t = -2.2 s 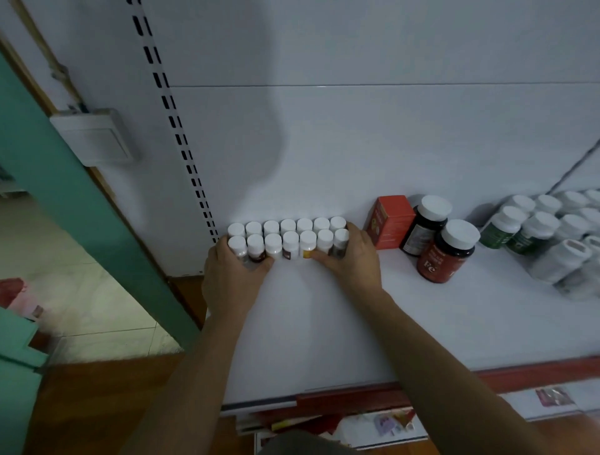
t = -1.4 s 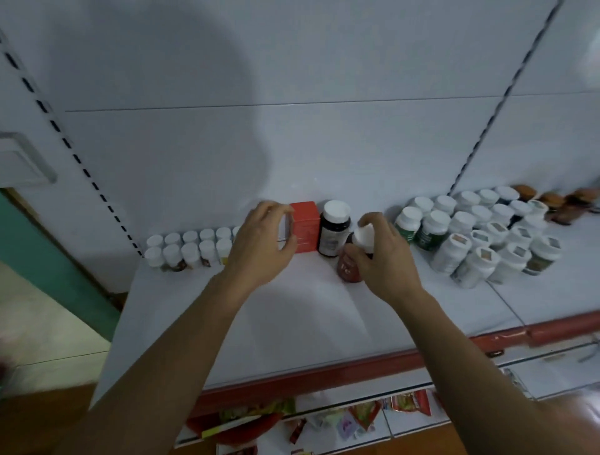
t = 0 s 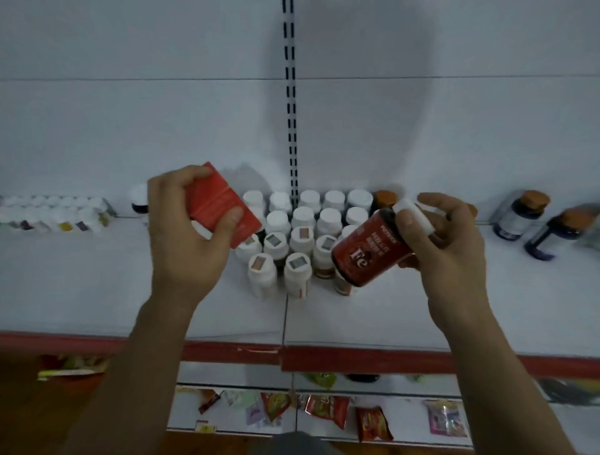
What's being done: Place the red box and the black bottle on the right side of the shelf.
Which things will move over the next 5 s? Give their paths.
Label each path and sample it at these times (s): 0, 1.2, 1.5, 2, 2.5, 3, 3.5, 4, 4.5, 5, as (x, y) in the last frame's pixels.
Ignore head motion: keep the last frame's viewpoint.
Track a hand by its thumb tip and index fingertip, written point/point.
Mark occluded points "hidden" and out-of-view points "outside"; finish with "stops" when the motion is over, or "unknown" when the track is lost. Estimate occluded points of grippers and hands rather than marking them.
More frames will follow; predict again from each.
red box: (221, 205) outside outside outside outside outside outside hidden hidden hidden
dark bottle with red Fe label: (377, 244) outside outside outside outside outside outside hidden hidden hidden
small white pill bottle: hidden hidden outside outside outside outside outside outside (533, 397) (97, 282)
left hand: (234, 213)/(206, 171) outside outside outside outside outside outside outside unknown
right hand: (404, 212)/(417, 202) outside outside outside outside outside outside outside (519, 414)/(511, 386) (100, 289)/(85, 282)

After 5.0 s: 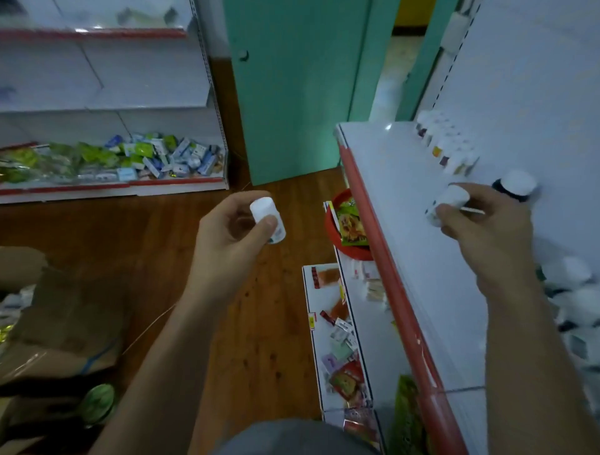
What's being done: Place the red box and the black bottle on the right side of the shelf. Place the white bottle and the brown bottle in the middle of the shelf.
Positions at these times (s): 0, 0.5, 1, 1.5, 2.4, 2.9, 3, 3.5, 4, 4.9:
black bottle with white and pink label: (513, 188) (513, 188) (513, 188) (513, 188) (513, 188) (513, 188) (513, 188) (513, 188) (503, 191) outside
small white pill bottle: (447, 204) (471, 169) (474, 163) (475, 157) (475, 157) (475, 157) (475, 157) (475, 157) (475, 157) hidden
small white pill bottle: (268, 220) (394, 142) (416, 141) (430, 143) (462, 166) (462, 167) (461, 166) (462, 167) (459, 160) hidden
left hand: (273, 217)/(269, 198) (395, 149)/(404, 139) (414, 146)/(427, 136) (427, 148)/(436, 137) (423, 130)/(431, 121) (421, 138)/(430, 120) (424, 136)/(429, 120) (427, 133)/(430, 118) (407, 153)/(416, 148) outside
right hand: (438, 208)/(442, 196) (468, 173)/(470, 167) (469, 173)/(480, 166) (417, 155)/(440, 147) (448, 158)/(471, 163) (442, 164)/(478, 165) (441, 158)/(477, 164) (444, 154)/(471, 169) (500, 171)/(529, 170) unknown

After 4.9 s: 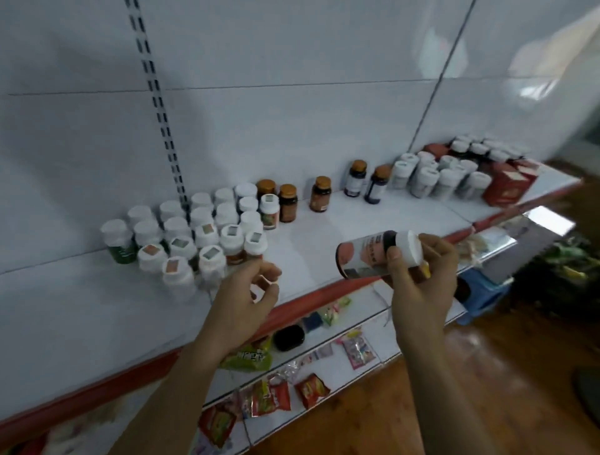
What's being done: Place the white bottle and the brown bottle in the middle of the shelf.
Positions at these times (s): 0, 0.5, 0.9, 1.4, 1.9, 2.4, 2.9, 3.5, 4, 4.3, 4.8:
black bottle with white and pink label: (378, 254) (535, 209) (571, 151) (522, 126) (498, 143) (484, 140) (484, 140) hidden hidden hidden hidden
small white pill bottle: hidden hidden hidden hidden hidden (523, 137) (521, 156) (529, 145) (518, 153) (466, 230) (227, 359)
small white pill bottle: hidden hidden hidden hidden hidden hidden (512, 142) (558, 111) (558, 188) (581, 314) outside
left hand: (275, 286)/(282, 277) (432, 225)/(437, 214) (464, 166)/(468, 159) (486, 140)/(475, 135) (510, 151)/(480, 135) (528, 136)/(493, 127) (507, 143)/(505, 140) (555, 115)/(553, 112) (557, 190)/(541, 188) (567, 307)/(555, 300) outside
right hand: (396, 249)/(418, 241) (557, 203)/(577, 203) (588, 144)/outside (528, 118)/(534, 109) (502, 141)/(506, 134) (520, 137)/(523, 134) (520, 159)/(521, 159) (524, 149)/(527, 143) (525, 159)/(520, 149) (477, 242)/(471, 232) (240, 376)/(216, 364)

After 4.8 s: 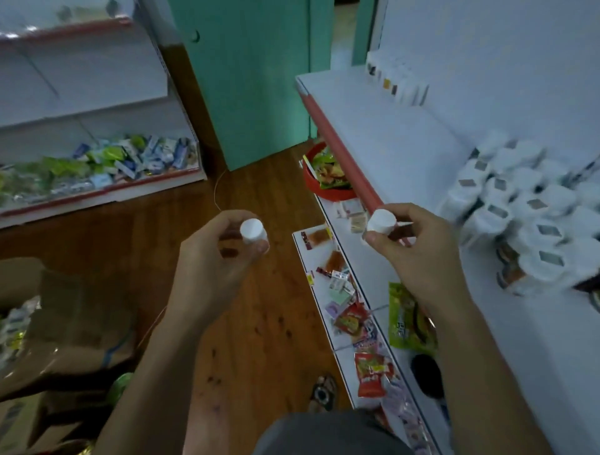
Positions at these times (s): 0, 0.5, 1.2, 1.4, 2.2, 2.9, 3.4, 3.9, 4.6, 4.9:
small white pill bottle: (379, 225) (411, 90) (427, 94) (427, 94) (427, 94) (427, 94) hidden hidden hidden hidden
small white pill bottle: (254, 234) (328, 86) (383, 64) (398, 71) (416, 100) (415, 101) (415, 101) hidden hidden hidden
white bottle with green cap sticker: hidden hidden hidden hidden hidden hidden (484, 198) (487, 232) outside outside
white bottle with brown label: hidden hidden hidden hidden hidden hidden (527, 255) (535, 262) outside outside
left hand: (266, 244)/(260, 221) (332, 92)/(333, 80) (383, 73)/(389, 62) (395, 78)/(407, 69) (388, 91)/(392, 93) (391, 135)/(412, 133) (496, 159)/(515, 163) (477, 238)/(515, 235) outside outside
right hand: (366, 235)/(373, 214) (406, 87)/(412, 79) (407, 97)/(429, 79) (391, 92)/(408, 82) (407, 107)/(425, 104) (471, 137)/(493, 137) (568, 265)/(599, 278) (510, 254)/(552, 260) outside outside

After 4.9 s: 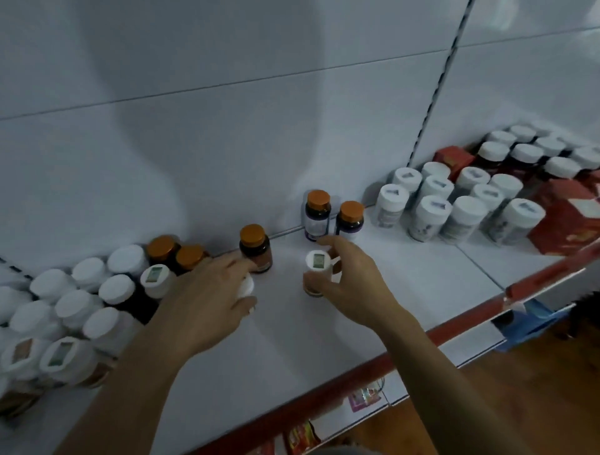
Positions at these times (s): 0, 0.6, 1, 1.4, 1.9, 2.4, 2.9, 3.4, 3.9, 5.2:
white bottle with green cap sticker: (245, 288) (289, 282) (289, 282) (289, 282) (289, 282) (289, 282) (289, 282) (260, 276) outside outside
white bottle with brown label: (318, 271) (318, 271) (317, 271) (317, 271) (317, 271) (317, 271) (317, 271) (309, 269) outside outside
wide white jar: (391, 205) (397, 206) (357, 161) outside outside outside (276, 328) (265, 328) stops
wide white jar: (429, 218) (427, 219) (408, 191) (126, 249) outside (163, 302) (364, 309) (364, 314) stops
left hand: (259, 291)/(262, 259) (395, 211)/(394, 193) (361, 170)/(343, 154) outside outside outside (266, 346)/(282, 308) (220, 287)/(239, 266) outside outside
right hand: (306, 274)/(317, 243) (424, 223)/(421, 191) (403, 202)/(411, 169) (116, 262)/(126, 208) outside (95, 302)/(147, 280) (339, 307)/(363, 291) (307, 265)/(294, 249) outside outside

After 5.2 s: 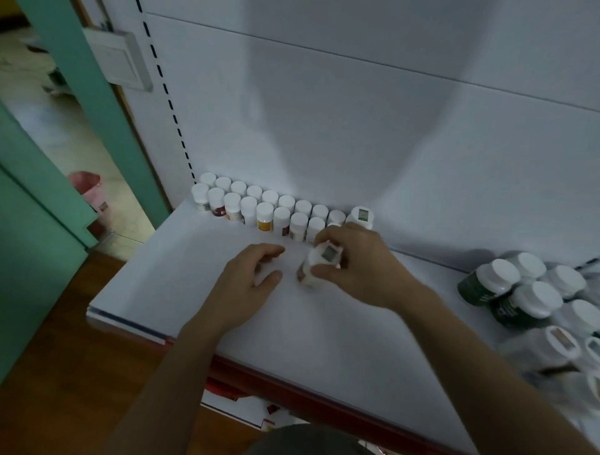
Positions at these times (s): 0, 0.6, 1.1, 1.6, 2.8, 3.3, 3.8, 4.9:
white bottle with green cap sticker: (320, 263) (360, 245) stops
white bottle with orange cap sticker: (542, 348) (542, 348) (542, 348) (542, 348) (531, 338) (560, 337) (360, 288) (408, 266)
white bottle with brown label: hidden hidden hidden hidden outside outside (421, 239) (392, 235)
left hand: (279, 273)/(283, 248) (315, 271)/(317, 254) (316, 274)/(318, 255) (314, 276)/(319, 256) (551, 345)/(556, 327) (582, 327)/(566, 300) (373, 287)/(366, 268) (362, 213)/(371, 209)
right hand: (313, 271)/(316, 248) (364, 246)/(357, 224) (351, 251)/(351, 227) (348, 251)/(364, 225) outside outside (417, 237)/(425, 212) (405, 279)/(420, 244)

